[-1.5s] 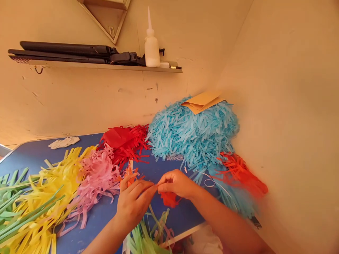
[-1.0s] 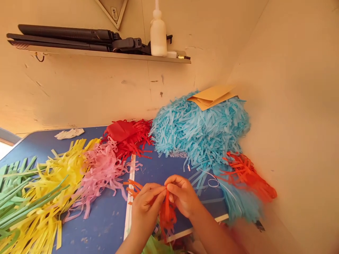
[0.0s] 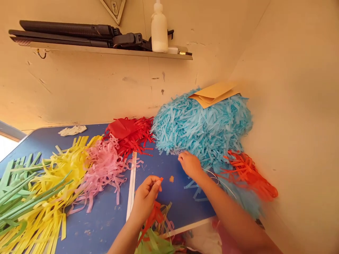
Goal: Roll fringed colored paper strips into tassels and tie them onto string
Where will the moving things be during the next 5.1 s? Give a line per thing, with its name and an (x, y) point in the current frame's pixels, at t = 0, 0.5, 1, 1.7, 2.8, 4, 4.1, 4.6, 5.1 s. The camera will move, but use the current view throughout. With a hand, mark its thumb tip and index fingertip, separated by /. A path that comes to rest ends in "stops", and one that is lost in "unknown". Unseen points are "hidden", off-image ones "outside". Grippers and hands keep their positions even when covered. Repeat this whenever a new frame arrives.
orange fringed paper tassel: (155, 214) (147, 200) (152, 197) (161, 195) (173, 206) (167, 209) (168, 209) (153, 194) (167, 227)
white string: (215, 179) (215, 179) (215, 179) (215, 179) (212, 180) (214, 196) (215, 196) (215, 195) (244, 178)
left hand: (161, 178)/(160, 184) (170, 185)/(173, 190) (173, 192)/(177, 193) (174, 191)/(178, 192) (177, 188)/(178, 188) (175, 190)/(173, 191) (176, 192)/(174, 193) (176, 196)/(177, 198) (189, 172)/(187, 176)
right hand: (180, 159)/(178, 161) (175, 183)/(176, 182) (176, 190)/(177, 194) (179, 188)/(178, 193) (207, 166)/(205, 168) (178, 192)/(180, 197) (178, 192)/(178, 192) (180, 187)/(181, 194) (248, 176)/(245, 184)

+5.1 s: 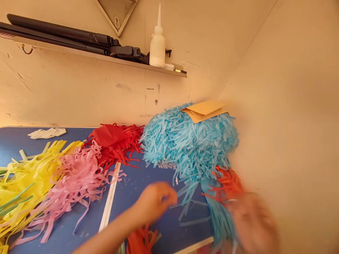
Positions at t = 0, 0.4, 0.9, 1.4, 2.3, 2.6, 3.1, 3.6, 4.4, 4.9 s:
blue fringed paper tassel: hidden (171, 127) (146, 133) (151, 222) (152, 224) (151, 226) (150, 225) (144, 238) (147, 241) (137, 237)
white string: (231, 201) (186, 216) (184, 223) hidden hidden hidden hidden (154, 209) (155, 224) hidden
left hand: (176, 192)/(173, 197) (174, 120)/(173, 122) (146, 147)/(138, 151) (150, 207)/(148, 200) (153, 211)/(154, 208) (152, 213)/(155, 211) (155, 218)/(155, 217) (150, 211)/(151, 207) (154, 227)/(152, 224) outside
right hand: (234, 201)/(232, 208) (197, 205)/(196, 212) (186, 208)/(184, 206) (149, 205)/(150, 212) (157, 207)/(156, 214) (159, 210)/(156, 214) (159, 211)/(157, 214) (158, 211)/(158, 199) (156, 215)/(153, 219) unknown

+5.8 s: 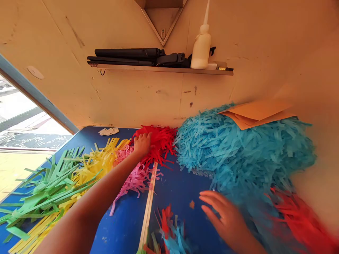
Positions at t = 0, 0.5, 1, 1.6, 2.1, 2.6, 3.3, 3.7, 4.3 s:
red fringed paper tassel: (144, 135) (141, 136) (152, 143) (132, 118) (134, 146) (159, 171) (183, 199) (181, 199) (180, 196)
left hand: (152, 141)/(151, 133) (145, 136)/(145, 139) (153, 137)/(149, 141) (118, 98)/(118, 100) (142, 146)/(147, 143) (147, 184)/(158, 170) (180, 213)/(187, 207) (171, 202)/(173, 200) (170, 192)/(167, 194)
right hand: (204, 207)/(199, 200) (167, 179)/(165, 180) (158, 141)/(155, 140) (155, 156)/(158, 154) (138, 176)/(136, 154) unknown

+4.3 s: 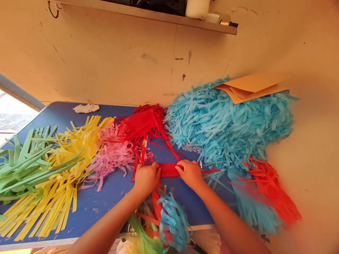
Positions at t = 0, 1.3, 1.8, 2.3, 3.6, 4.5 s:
red fringed paper tassel: (168, 170) (171, 165) (174, 162) (168, 163) (172, 169) (172, 168)
left hand: (159, 167)/(156, 169) (161, 173)/(168, 168) (161, 167)/(164, 166) (161, 167)/(164, 166) (163, 168)/(161, 168) (162, 170)/(165, 171)
right hand: (177, 166)/(178, 167) (181, 167)/(178, 169) (191, 160)/(186, 158) (176, 164)/(172, 164) (182, 165)/(186, 167) (182, 167)/(182, 169)

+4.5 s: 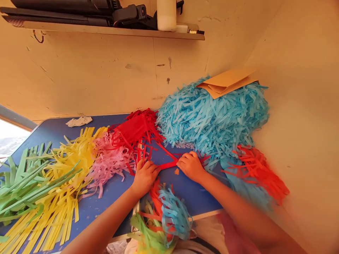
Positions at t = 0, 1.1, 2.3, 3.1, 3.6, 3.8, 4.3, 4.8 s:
red fringed paper tassel: (168, 166) (164, 164) (168, 165) (168, 163) (163, 186) (162, 191) (157, 192) (113, 196)
left hand: (158, 170)/(162, 170) (159, 168)/(165, 167) (158, 166)/(157, 168) (165, 167)/(168, 167) (155, 177)/(161, 176) (154, 171)/(156, 170) (149, 175)/(152, 173) (96, 180)/(91, 183)
right hand: (177, 164)/(177, 166) (169, 164)/(170, 167) (179, 162)/(180, 164) (169, 164)/(170, 168) (159, 179)/(158, 180) (157, 175)/(160, 174) (149, 172)/(150, 171) (143, 150)/(141, 149)

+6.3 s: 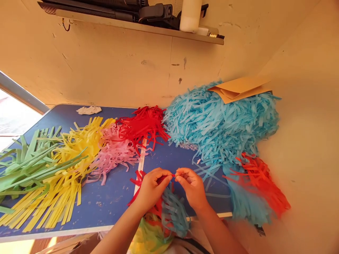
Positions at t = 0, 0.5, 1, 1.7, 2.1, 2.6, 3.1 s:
red fringed paper tassel: (151, 194) (145, 189) (141, 183) (145, 188) (146, 192) stops
white string: hidden hidden hidden (178, 172) (176, 178) (176, 182) (176, 182)
left hand: (170, 176)/(173, 178) (171, 180)/(173, 182) (164, 177)/(165, 178) (170, 178)/(172, 181) (171, 178)/(173, 182) (173, 180)/(176, 185) (173, 182)/(174, 183)
right hand: (178, 176)/(177, 172) (185, 176)/(182, 176) (220, 212)/(223, 221) (183, 170)/(180, 170) (179, 179)/(177, 177) (179, 181)/(179, 179) (181, 182)/(179, 181)

